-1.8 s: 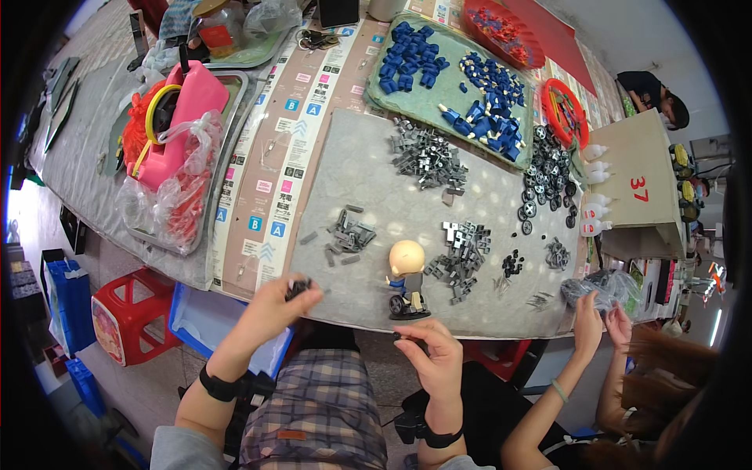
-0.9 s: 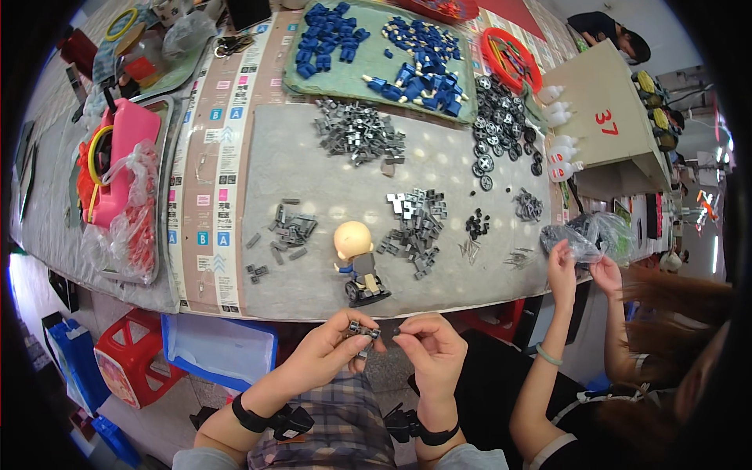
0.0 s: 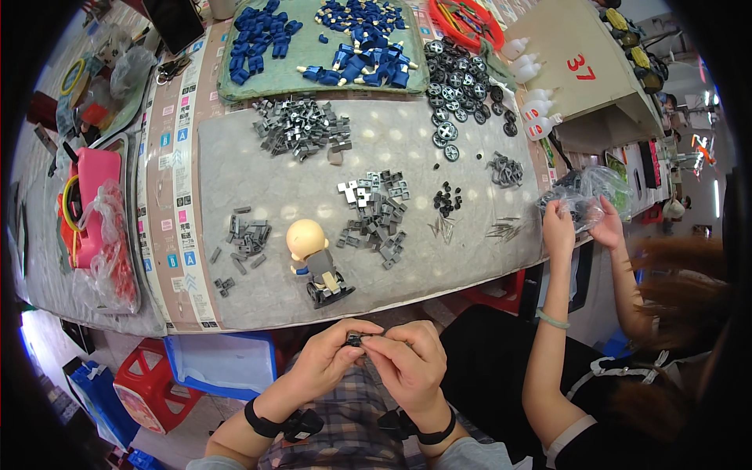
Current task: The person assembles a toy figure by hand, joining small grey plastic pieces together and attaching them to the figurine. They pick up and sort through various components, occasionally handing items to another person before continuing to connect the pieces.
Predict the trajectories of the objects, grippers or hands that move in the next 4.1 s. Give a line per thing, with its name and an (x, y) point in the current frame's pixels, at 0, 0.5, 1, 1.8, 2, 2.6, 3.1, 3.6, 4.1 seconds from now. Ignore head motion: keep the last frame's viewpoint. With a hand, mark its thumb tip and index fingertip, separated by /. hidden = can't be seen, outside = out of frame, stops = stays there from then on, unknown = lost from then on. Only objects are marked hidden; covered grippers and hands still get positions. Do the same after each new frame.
grey plastic chassis piece: (355, 340) (363, 343) (357, 339) (377, 324) (384, 328) (413, 315) (412, 312) (409, 317) (408, 337)
small black wheel on a metal pin: (363, 340) (378, 344) (371, 342) hidden hidden hidden hidden hidden hidden
left hand: (365, 347)/(373, 330) (362, 355)/(375, 332) (349, 345)/(370, 324) (369, 308)/(393, 312) (374, 307)/(393, 314) (413, 308)/(418, 304) (404, 311)/(420, 306) (405, 319)/(413, 307) (414, 355)/(418, 322)
right hand: (369, 348)/(372, 340) (368, 350)/(383, 333) (365, 349)/(374, 335) (415, 360)/(410, 353) (409, 384)/(408, 378) (402, 357)/(390, 343) (422, 366)/(409, 356) (418, 324)/(425, 312) (416, 338)/(428, 332)

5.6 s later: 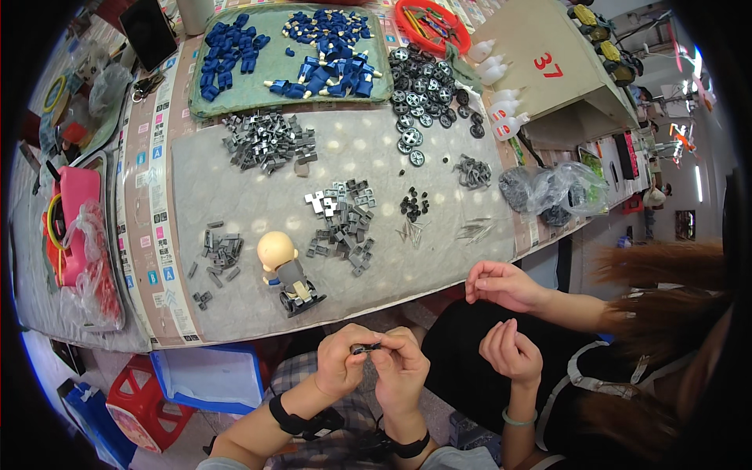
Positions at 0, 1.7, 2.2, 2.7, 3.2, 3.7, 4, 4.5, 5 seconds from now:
grey plastic chassis piece: (364, 348) (335, 377) (347, 374) (344, 372) (339, 358) (348, 379) (349, 374) (349, 367) (349, 341)
small black wheel on a metal pin: (377, 347) (347, 376) (358, 372) (354, 369) (350, 356) (360, 372) (361, 370) (362, 365) hidden
left hand: (367, 356)/(373, 336) (330, 389)/(346, 367) (345, 386)/(358, 363) (349, 384)/(343, 350) (335, 360)/(343, 352) (347, 388)/(350, 367) (349, 384)/(352, 364) (346, 375)/(361, 357) (354, 343)/(363, 335)
right hand: (370, 353)/(376, 342) (336, 381)/(329, 353) (360, 381)/(335, 354) (358, 372)/(332, 353) (352, 361)/(331, 339) (359, 370)/(341, 351) (363, 366)/(343, 348) (356, 362)/(349, 342) (422, 396)/(412, 384)

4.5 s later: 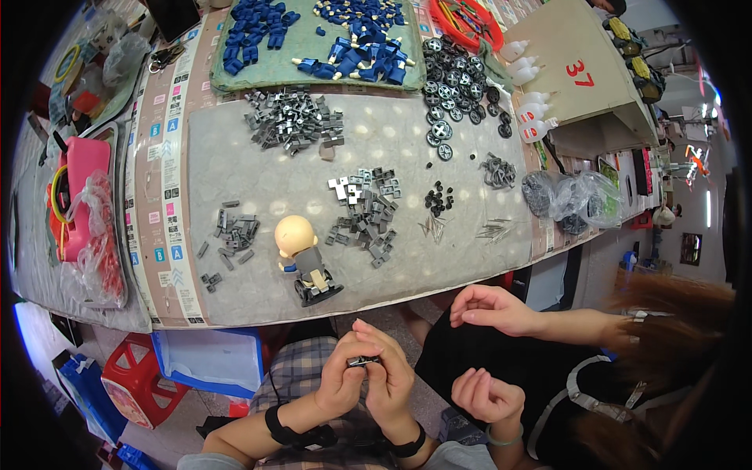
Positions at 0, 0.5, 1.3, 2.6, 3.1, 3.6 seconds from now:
grey plastic chassis piece: (362, 361) (363, 334) hidden (310, 299) (191, 331) (189, 323)
small black wheel on a metal pin: (376, 360) hidden hidden (320, 299) (234, 271) (219, 274)
left hand: (359, 370)/(375, 351) (368, 336)/(378, 328) (396, 311)/(392, 289) (318, 316)/(311, 283) (213, 339)/(205, 315) (206, 324)/(199, 302)
right hand: (370, 356)/(363, 335) (433, 395)/(424, 382) (403, 314)/(372, 307) (337, 309)/(339, 298) (239, 282)/(245, 280) (224, 281)/(232, 283)

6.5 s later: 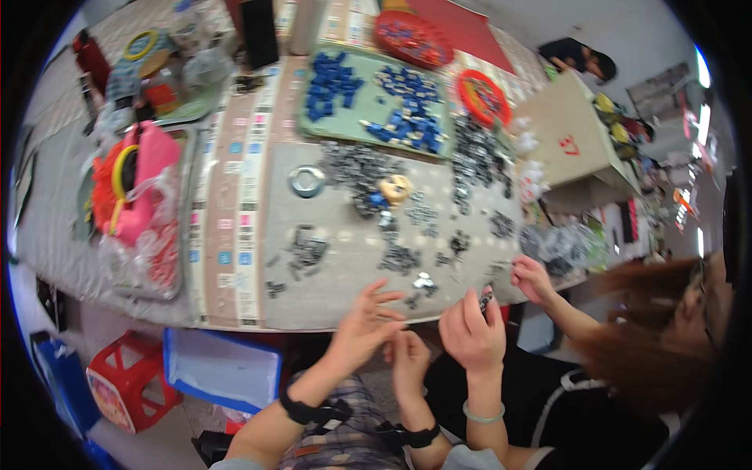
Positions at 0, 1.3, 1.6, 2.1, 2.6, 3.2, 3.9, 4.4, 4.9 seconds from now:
grey plastic chassis piece: (275, 289) (275, 289) (275, 289) (275, 289) (275, 289) (275, 289) (274, 286) (393, 318) (472, 318)
left hand: (397, 323)/(381, 279) (227, 279)/(225, 264) (223, 281)/(221, 267) (225, 281)/(222, 265) (220, 283)/(217, 269) (240, 286)/(237, 274) (239, 280)/(239, 268) (389, 333)/(394, 309) (446, 338)/(452, 312)
right hand: (397, 332)/(388, 338) (376, 319)/(370, 333) (371, 317)/(366, 330) (374, 317)/(369, 331) (365, 320)/(361, 331) (357, 326)/(354, 338) (282, 294)/(286, 285) (394, 330)/(396, 315) (462, 325)/(460, 312)

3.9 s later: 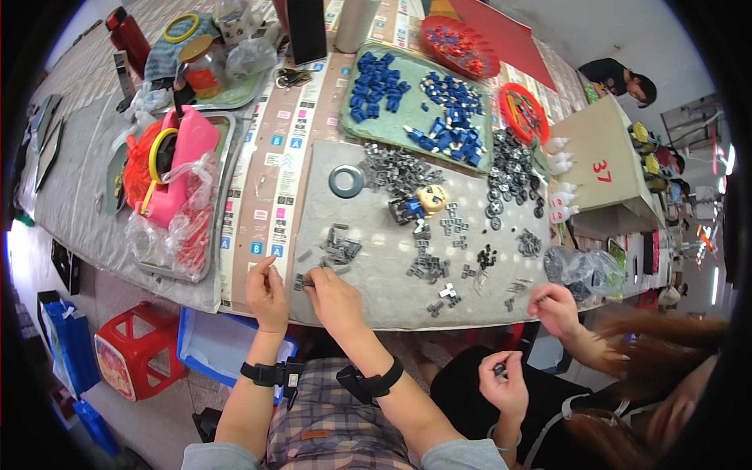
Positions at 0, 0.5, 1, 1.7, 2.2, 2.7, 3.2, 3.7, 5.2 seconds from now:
grey plastic chassis piece: (303, 282) (417, 327) (492, 336) (526, 325) (571, 334) (571, 334) (571, 334) (571, 334) hidden
left hand: (267, 271)/(268, 260) (408, 339)/(416, 316) (463, 350)/(471, 325) (472, 333)/(482, 303) (475, 346)/(490, 308) (260, 258)/(255, 242) (259, 256)/(255, 240) stops
right hand: (309, 289)/(313, 281) (414, 336)/(417, 322) (479, 338)/(479, 326) (441, 336)/(433, 324) (434, 341)/(423, 334) (410, 331)/(397, 329) (402, 324)/(388, 324) (396, 326)/(383, 327) (418, 322)/(407, 320)

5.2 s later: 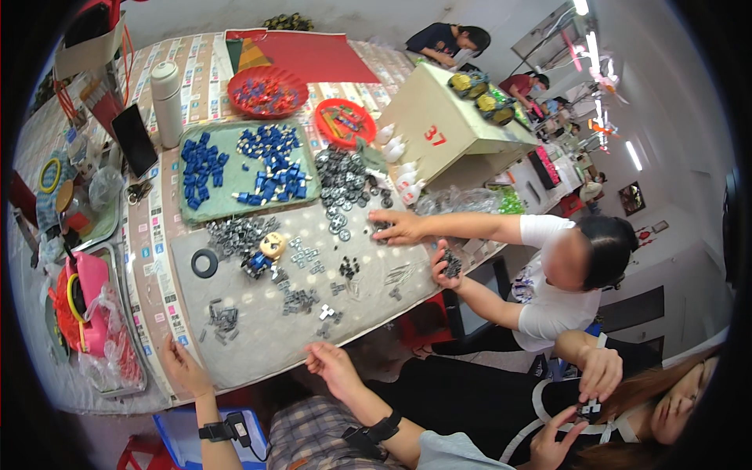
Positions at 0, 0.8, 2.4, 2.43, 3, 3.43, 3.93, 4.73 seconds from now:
right hand: (317, 347)/(307, 349) (379, 369)/(373, 369) (358, 314)/(364, 311) (358, 315)/(364, 312) (355, 319)/(361, 315) (355, 317)/(363, 311) (352, 315)/(360, 310) (351, 312)/(361, 305)

